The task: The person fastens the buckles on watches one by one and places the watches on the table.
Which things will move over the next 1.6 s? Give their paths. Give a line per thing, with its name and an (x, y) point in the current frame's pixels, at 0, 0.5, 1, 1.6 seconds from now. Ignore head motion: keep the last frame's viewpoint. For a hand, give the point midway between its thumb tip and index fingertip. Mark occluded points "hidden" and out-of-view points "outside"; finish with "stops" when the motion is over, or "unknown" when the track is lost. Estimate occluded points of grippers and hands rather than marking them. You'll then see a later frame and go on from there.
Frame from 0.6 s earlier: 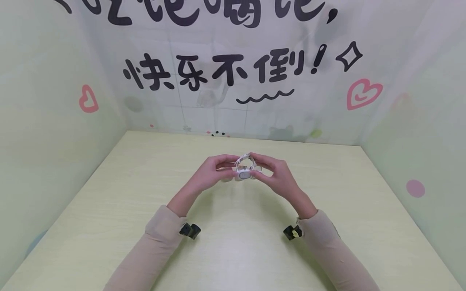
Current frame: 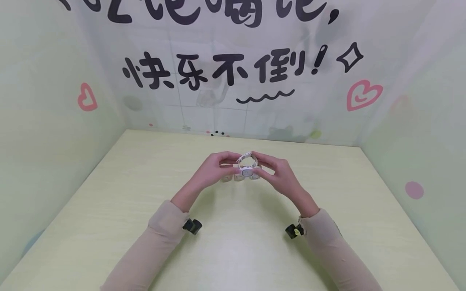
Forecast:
white square-faced watch: (247, 166) (252, 165) (257, 163) (266, 164)
left hand: (235, 163) (239, 163) (246, 161) (255, 162)
right hand: (246, 162) (249, 162) (255, 160) (263, 161)

